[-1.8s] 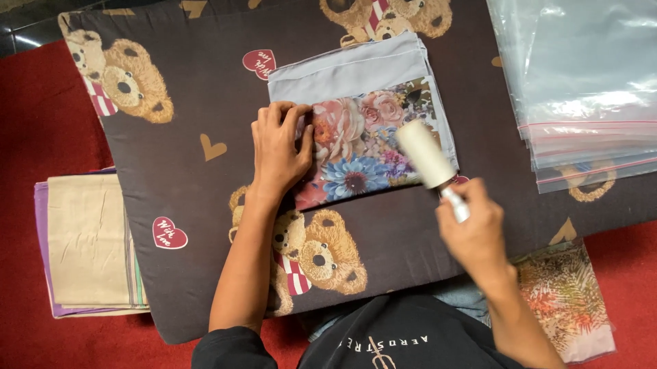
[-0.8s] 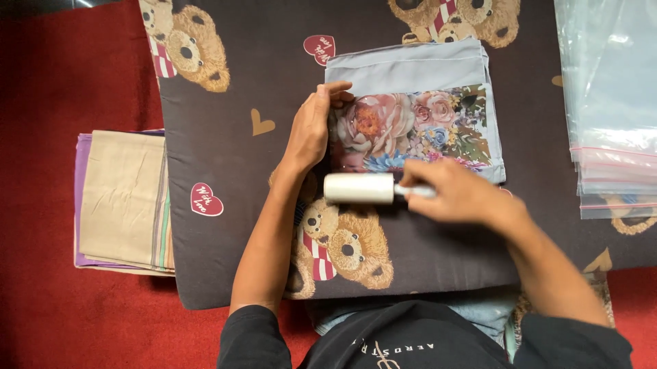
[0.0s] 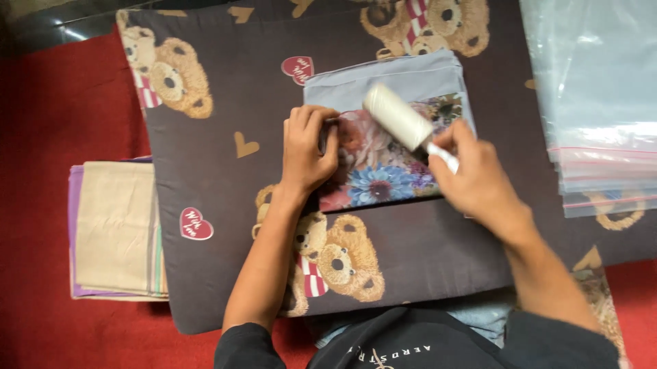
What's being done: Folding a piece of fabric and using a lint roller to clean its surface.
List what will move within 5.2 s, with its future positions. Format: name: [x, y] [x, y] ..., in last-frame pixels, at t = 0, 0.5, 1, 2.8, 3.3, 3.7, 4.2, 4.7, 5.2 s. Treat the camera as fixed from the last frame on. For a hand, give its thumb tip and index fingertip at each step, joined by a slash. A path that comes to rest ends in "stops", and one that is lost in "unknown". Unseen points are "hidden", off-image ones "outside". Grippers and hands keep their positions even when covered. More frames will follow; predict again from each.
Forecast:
light blue floral fabric: [388, 131] [388, 131] [388, 131] [389, 131] [390, 5] [390, 41] [390, 87] stops
white lint roller: [403, 122] [489, 99] [453, 61] [397, 40] [411, 78] [423, 109] [438, 148] [447, 172] [518, 120]
left hand: [336, 128]/[338, 118] [337, 137]/[343, 124] [339, 137]/[345, 122] [325, 105]/[322, 74] unknown
right hand: [428, 162]/[437, 145] [499, 142]/[505, 132] [477, 93]/[487, 83] [438, 79]/[431, 57] [463, 11]/outside unknown

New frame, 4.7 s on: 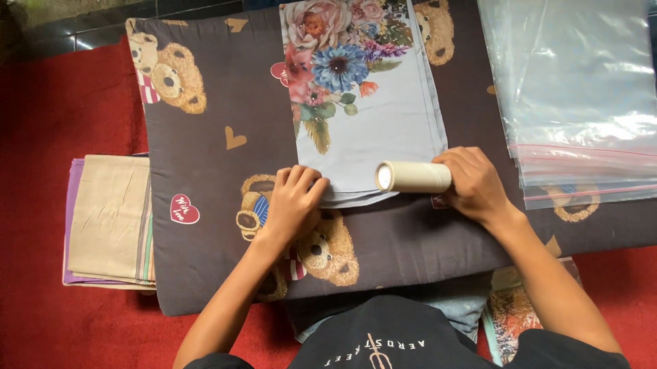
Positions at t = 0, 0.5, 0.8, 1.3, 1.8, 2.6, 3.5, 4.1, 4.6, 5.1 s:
white lint roller: [419, 177] [482, 129] [459, 136] [454, 139] [455, 140] [455, 140] [467, 135] [479, 132] [470, 132] [439, 143]
left hand: [310, 191]/[325, 184] [387, 186]/[383, 178] [429, 170]/[418, 165] [434, 175]/[419, 171] [428, 170]/[430, 163] [428, 171]/[439, 170] [448, 168]/[448, 168] [452, 171]/[451, 168] [424, 165]/[439, 145] [343, 183]/[332, 144]
right hand: [429, 175]/[436, 166] [468, 162]/[484, 163] [453, 167]/[473, 170] [450, 169]/[470, 172] [453, 171]/[470, 173] [453, 171]/[470, 173] [450, 167]/[474, 172] [462, 168]/[479, 170] [459, 159]/[477, 167] [436, 172]/[458, 175]

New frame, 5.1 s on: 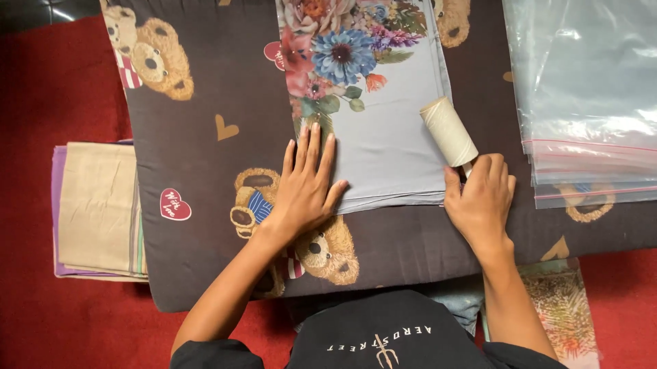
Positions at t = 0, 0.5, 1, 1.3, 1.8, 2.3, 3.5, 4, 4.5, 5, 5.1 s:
white lint roller: [452, 137] [457, 131] [341, 143] [336, 184] [356, 180] [388, 194] [474, 171] [400, 208] [375, 180] [356, 160] [356, 181]
left hand: [347, 180]/[336, 137] [312, 129]/[315, 117] [284, 96]/[301, 90] [290, 97]/[300, 90] [315, 122]/[313, 103] [332, 140]/[327, 101] [341, 148]/[333, 104] [340, 147]/[333, 102] [333, 145]/[325, 102] [304, 117]/[312, 82] [303, 117]/[311, 81]
right hand: [447, 168]/[471, 172] [456, 169]/[479, 170] [378, 155]/[386, 140] [373, 184]/[373, 175] [390, 194]/[398, 186] [416, 230]/[420, 219] [469, 217]/[477, 212] [428, 235]/[431, 232] [406, 193]/[418, 190] [389, 174]/[400, 169] [390, 189]/[398, 181]

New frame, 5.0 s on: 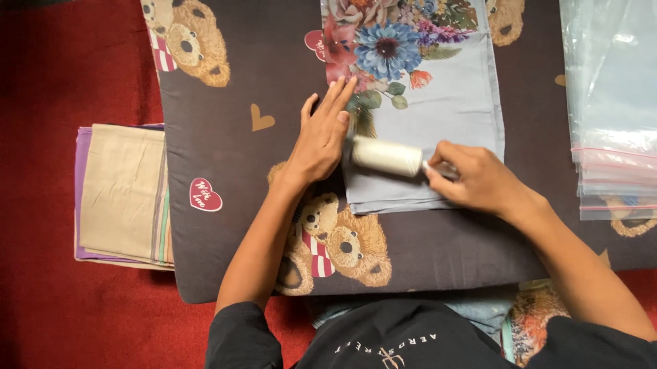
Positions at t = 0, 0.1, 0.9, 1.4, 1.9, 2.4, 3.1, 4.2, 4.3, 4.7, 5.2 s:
white lint roller: [393, 159] [391, 180] [378, 213] [450, 132] [451, 122] [513, 80] [482, 53] [479, 18] [422, 50] [445, 19] [388, 35]
left hand: [346, 113]/[355, 77] [345, 113]/[354, 76] [336, 108]/[346, 71] [368, 134]/[363, 92] [368, 135]/[365, 92] [369, 135]/[368, 93] [368, 137]/[374, 98] [366, 140]/[376, 115] [365, 143]/[378, 126] [366, 154]/[379, 144] [366, 167]/[381, 159]
right hand: [428, 175]/[439, 170] [427, 190]/[436, 182] [425, 213]/[422, 201] [470, 176]/[477, 166] [476, 166]/[483, 156] [515, 135]/[526, 123] [495, 105]/[505, 93] [495, 69]/[504, 56] [459, 88]/[464, 76] [468, 55]/[473, 42] [424, 56]/[426, 47]

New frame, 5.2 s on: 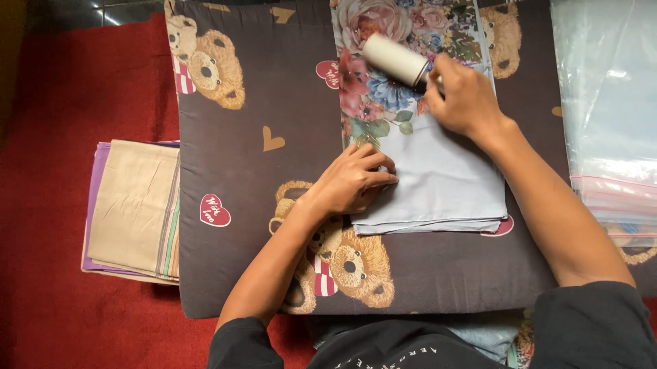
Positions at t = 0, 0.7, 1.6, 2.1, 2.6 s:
white lint roller: [401, 64] [371, 121] [427, 189] [468, 169] [507, 177]
left hand: [379, 187]/[394, 181] [358, 148]/[364, 130] [367, 159]/[370, 124] stops
right hand: [435, 83]/[438, 75] [400, 123]/[400, 115] [449, 225]/[453, 219] [485, 216]/[491, 208] [506, 228]/[514, 221]

